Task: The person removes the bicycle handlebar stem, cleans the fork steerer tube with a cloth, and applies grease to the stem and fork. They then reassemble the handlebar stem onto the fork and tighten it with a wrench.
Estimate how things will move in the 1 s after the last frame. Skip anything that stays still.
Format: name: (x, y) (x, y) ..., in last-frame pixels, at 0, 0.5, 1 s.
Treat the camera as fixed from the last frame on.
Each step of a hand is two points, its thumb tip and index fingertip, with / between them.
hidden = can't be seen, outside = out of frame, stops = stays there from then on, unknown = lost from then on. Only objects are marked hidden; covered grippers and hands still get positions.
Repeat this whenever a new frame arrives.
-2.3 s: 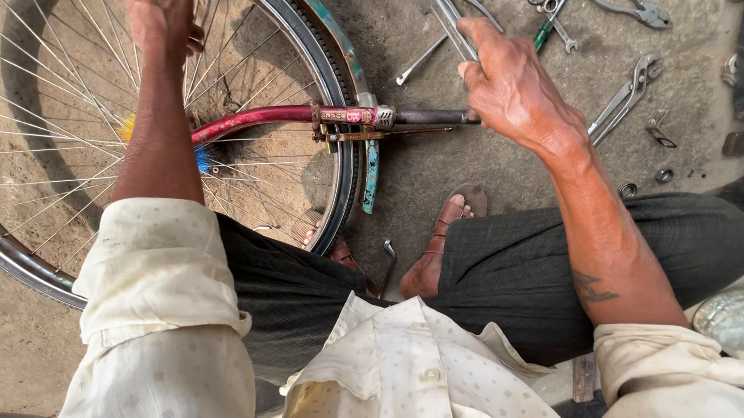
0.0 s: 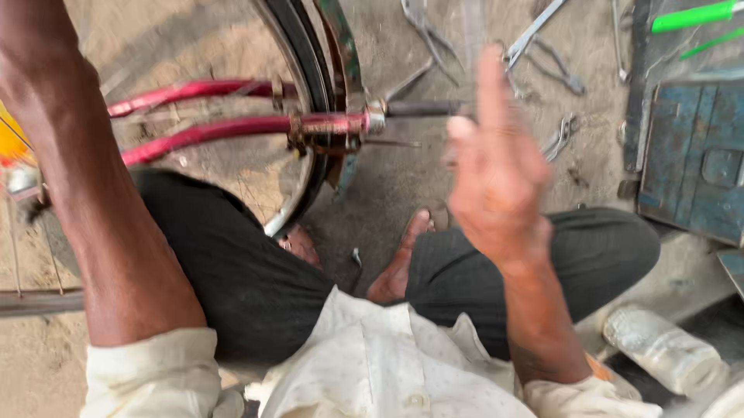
bicycle wheel with red fork and mudguard: (134, 154) (143, 149) (127, 140)
large open-ended wrench: (472, 46) (488, 43) (408, 168)
right hand: (481, 149)/(507, 93) (472, 137)/(505, 89) (417, 223)/(424, 185)

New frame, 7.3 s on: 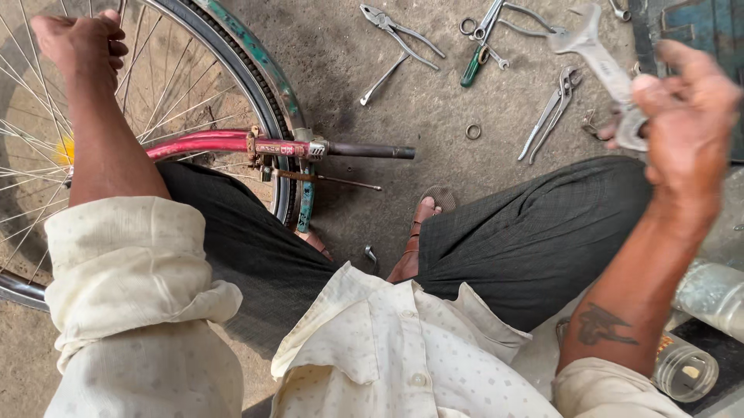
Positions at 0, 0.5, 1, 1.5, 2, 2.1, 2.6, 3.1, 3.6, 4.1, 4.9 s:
bicycle wheel with red fork and mudguard: (157, 151) (143, 143) (128, 134) (112, 125) stops
large open-ended wrench: (607, 72) (569, 116) (523, 123) stops
right hand: (644, 90)/(659, 50) (592, 159)/(597, 139) (544, 233)/(549, 224) (567, 20)/outside outside outside outside outside outside (356, 88)/outside outside

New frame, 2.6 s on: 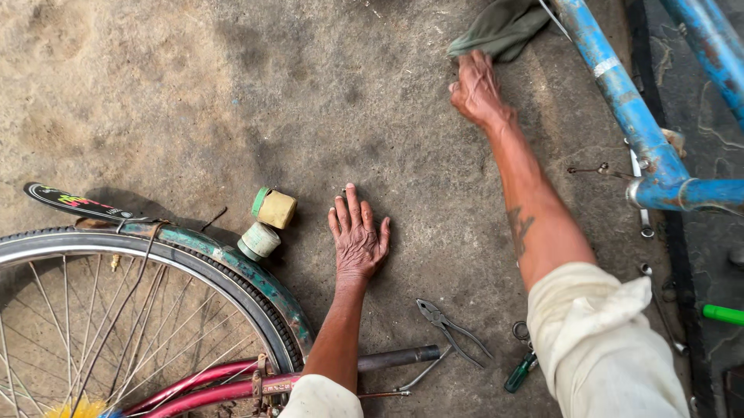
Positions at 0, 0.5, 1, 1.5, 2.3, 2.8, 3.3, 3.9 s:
grey-green cloth: (502, 28) (485, 324) (581, 337) outside (355, 357) (396, 384) (384, 369) (540, 412)
left hand: (385, 219)/(362, 200) (389, 179)/(365, 163) (564, 322)/(540, 281) (357, 275)/(375, 273) (289, 292)/(353, 273) (371, 289)/(382, 288) (352, 252)/(364, 263) outside/(504, 343)
right hand: (449, 76)/(453, 50) (584, 312)/(596, 299) (638, 363)/(602, 310) outside outside/(512, 365) outside/(409, 366) outside/(412, 370) (564, 403)/(549, 374)

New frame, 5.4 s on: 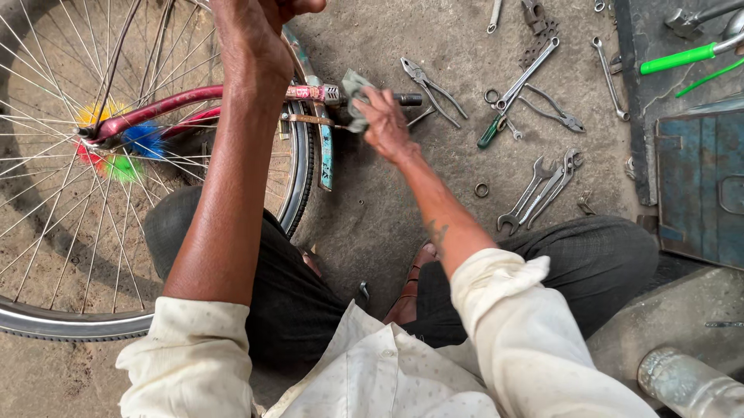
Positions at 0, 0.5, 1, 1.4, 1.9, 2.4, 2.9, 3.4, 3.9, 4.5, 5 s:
grey-green cloth: (358, 99) (347, 89) (421, 107) (527, 38) (521, 62) (504, 154) stops
right hand: (368, 110)/(359, 89) (368, 92)/(353, 68) (421, 103)/(423, 95) (544, 28)/(550, 15) (620, 25)/(612, 26) (586, 56)/(606, 44) (534, 99)/(546, 71) (538, 95)/(550, 66) (515, 96)/(526, 64) (526, 106)/(536, 71) (536, 123)/(537, 78)

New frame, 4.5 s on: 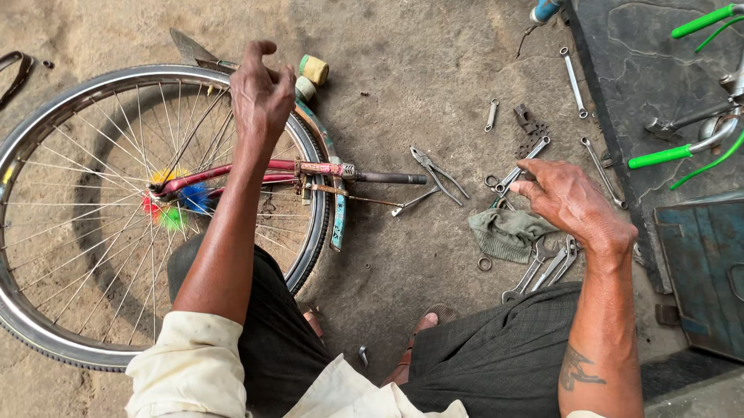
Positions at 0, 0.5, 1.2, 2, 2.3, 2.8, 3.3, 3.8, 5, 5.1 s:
yellow jar with green lid: (314, 70) (314, 70) (334, 80) (348, 116) (348, 116) (348, 116) (349, 122) (461, 134) (444, 139) (444, 149)
pale grey-green jar: (303, 88) (303, 88) (303, 88) (298, 88) (312, 52) (463, 98) (486, 57) (596, 66) hidden hidden
left hand: (287, 66)/(273, 46) (292, 81)/(290, 72) (331, 97)/(334, 67) (317, 110)/(313, 79) (328, 47)/(321, 63) (472, 116)/(506, 157) (352, 140)/(345, 106) (470, 144)/(452, 119) (445, 161)/(428, 114) (443, 175)/(432, 128)
right hand: (515, 191)/(523, 163) (521, 204)/(519, 167) (506, 216)/(512, 185) (497, 215)/(499, 181) (489, 215)/(496, 182) (486, 159)/(517, 106) (513, 120)/(537, 95) (560, 118)/(605, 81) (435, 159)/(454, 114) (428, 166)/(448, 124)

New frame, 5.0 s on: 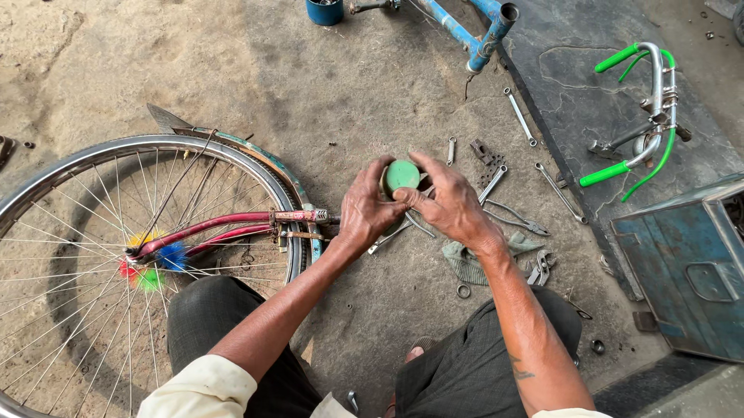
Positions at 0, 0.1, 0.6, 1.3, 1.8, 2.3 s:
yellow jar with green lid: (402, 179) (404, 188) (430, 175) (478, 157) (473, 163) (547, 208)
left hand: (409, 198)/(388, 157) (410, 211)/(395, 169) (406, 190)/(385, 156) (311, 131)/(327, 130) (317, 124)/(334, 129) (316, 134)/(340, 135)
right hand: (396, 197)/(410, 156) (392, 204)/(407, 164) (440, 175)/(441, 155) (501, 147)/(494, 135) (510, 150)/(490, 139) (570, 216)/(578, 183)

